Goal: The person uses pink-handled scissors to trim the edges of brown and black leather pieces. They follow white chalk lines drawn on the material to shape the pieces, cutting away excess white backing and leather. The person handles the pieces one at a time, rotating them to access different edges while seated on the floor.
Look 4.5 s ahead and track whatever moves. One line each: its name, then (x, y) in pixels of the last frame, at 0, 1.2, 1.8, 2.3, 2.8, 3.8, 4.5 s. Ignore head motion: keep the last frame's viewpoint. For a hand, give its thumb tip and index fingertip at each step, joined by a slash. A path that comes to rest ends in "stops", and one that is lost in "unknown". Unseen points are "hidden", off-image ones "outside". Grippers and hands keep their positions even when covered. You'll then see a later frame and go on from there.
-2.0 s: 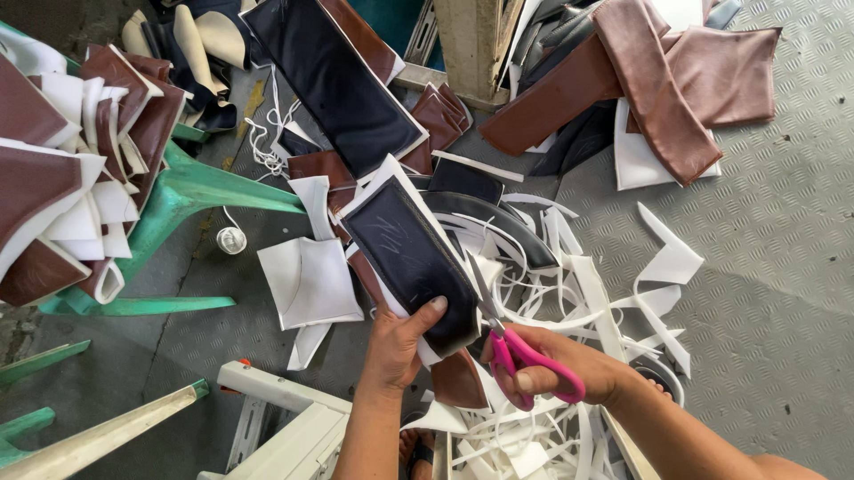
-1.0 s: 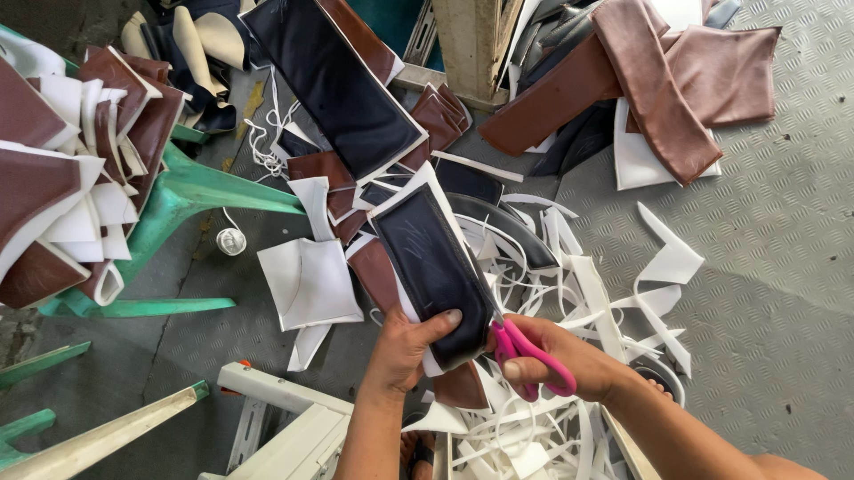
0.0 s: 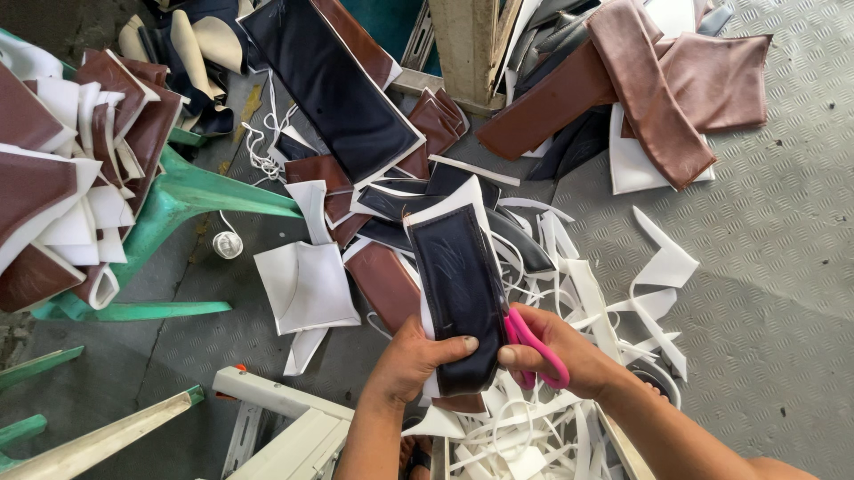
pink-handled scissors: (514, 320) (524, 300) (527, 294) (534, 288) (573, 272) (519, 317) (495, 359)
black leather piece with chalk mark and white backing: (458, 287) (479, 302) (476, 309) (480, 315) (515, 292) (476, 331) (405, 274)
left hand: (471, 342)/(475, 312) (482, 360)/(479, 319) (479, 365)/(485, 323) (476, 375)/(483, 330) (478, 324)/(454, 293) (429, 287)/(464, 300) (393, 276)/(385, 255)
right hand: (499, 352)/(496, 341) (514, 334)/(504, 316) (513, 329)/(516, 319) (520, 322)/(524, 316) (530, 299)/(528, 268) (488, 360)/(499, 332) (485, 408)/(482, 386)

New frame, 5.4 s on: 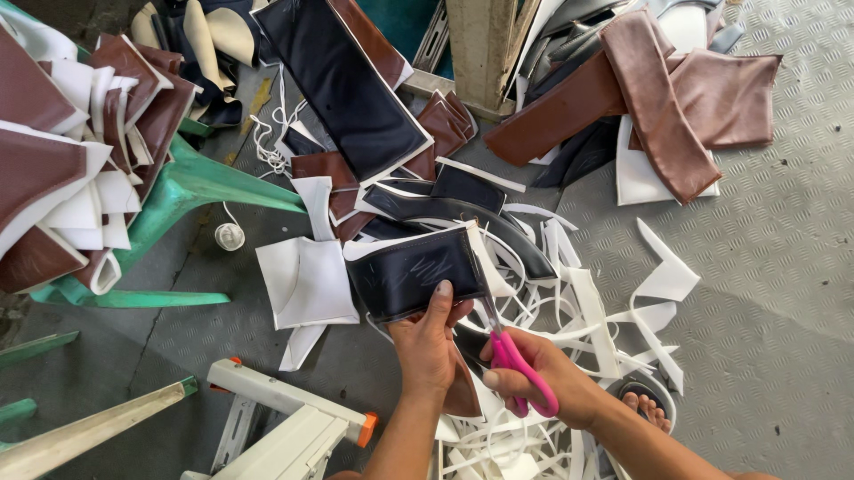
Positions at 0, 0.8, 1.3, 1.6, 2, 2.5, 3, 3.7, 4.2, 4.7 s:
pink-handled scissors: (499, 340) (512, 322) (521, 313) (512, 327) (502, 358) (502, 355) (507, 349) (514, 344) (520, 341) (528, 356)
black leather piece with chalk mark and white backing: (422, 273) (436, 286) (444, 286) (411, 273) (408, 283) (411, 287) (424, 289) (442, 290) (456, 296) (445, 301)
left hand: (446, 285)/(433, 268) (470, 301)/(461, 285) (480, 305)/(471, 292) (427, 302)/(410, 271) (411, 321)/(409, 278) (409, 311)/(410, 278) (436, 300)/(432, 275) (457, 305)/(462, 289) (473, 318)/(476, 305) (436, 301)/(437, 277)
right hand: (487, 377)/(487, 363) (495, 354)/(489, 338) (502, 340)/(505, 337) (507, 367)/(500, 352) (516, 410)/(496, 386) (503, 403)/(504, 384) (503, 398)/(504, 379) (506, 387)/(505, 372) (508, 380)/(490, 361) (534, 415)/(502, 381)

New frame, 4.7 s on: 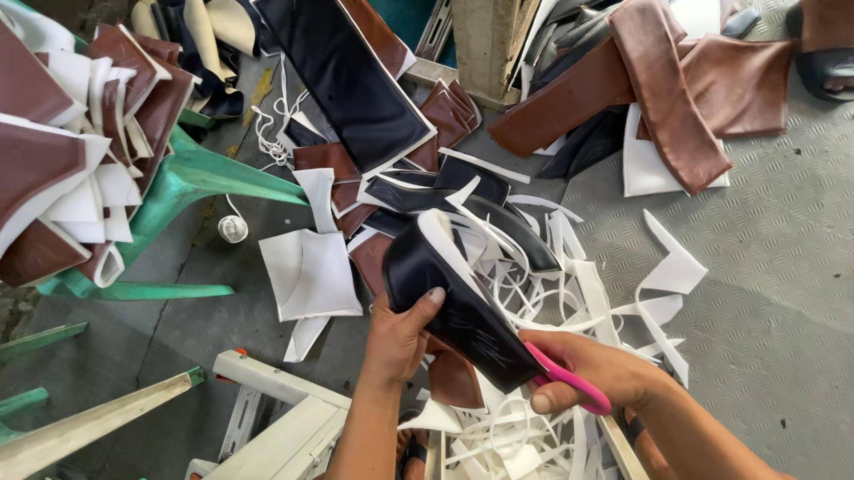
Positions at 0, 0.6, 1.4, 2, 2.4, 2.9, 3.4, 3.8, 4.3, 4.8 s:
pink-handled scissors: (531, 349) (522, 344) (527, 334) (516, 339) (520, 336) (522, 329) (513, 335) (513, 334) (518, 332) (513, 340)
black leather piece with chalk mark and white backing: (447, 293) (443, 290) (472, 302) (471, 320) (476, 318) (492, 332) (476, 320) (485, 332) (488, 339) (460, 295)
left hand: (438, 294)/(439, 270) (441, 297)/(443, 281) (477, 314)/(472, 290) (458, 292)/(458, 274) (464, 296)/(466, 276) (477, 302)/(477, 279) (456, 292)/(457, 278) (467, 296)/(469, 283) (458, 293)/(468, 275) (459, 294)/(449, 270)
right hand: (537, 409)/(504, 374) (515, 394)/(506, 371) (524, 386)/(500, 353) (509, 391)/(492, 360) (513, 383)/(490, 355) (509, 374)/(497, 351) (506, 386)/(491, 360) (503, 382)/(491, 360) (503, 380)/(494, 357) (506, 386)/(485, 360)

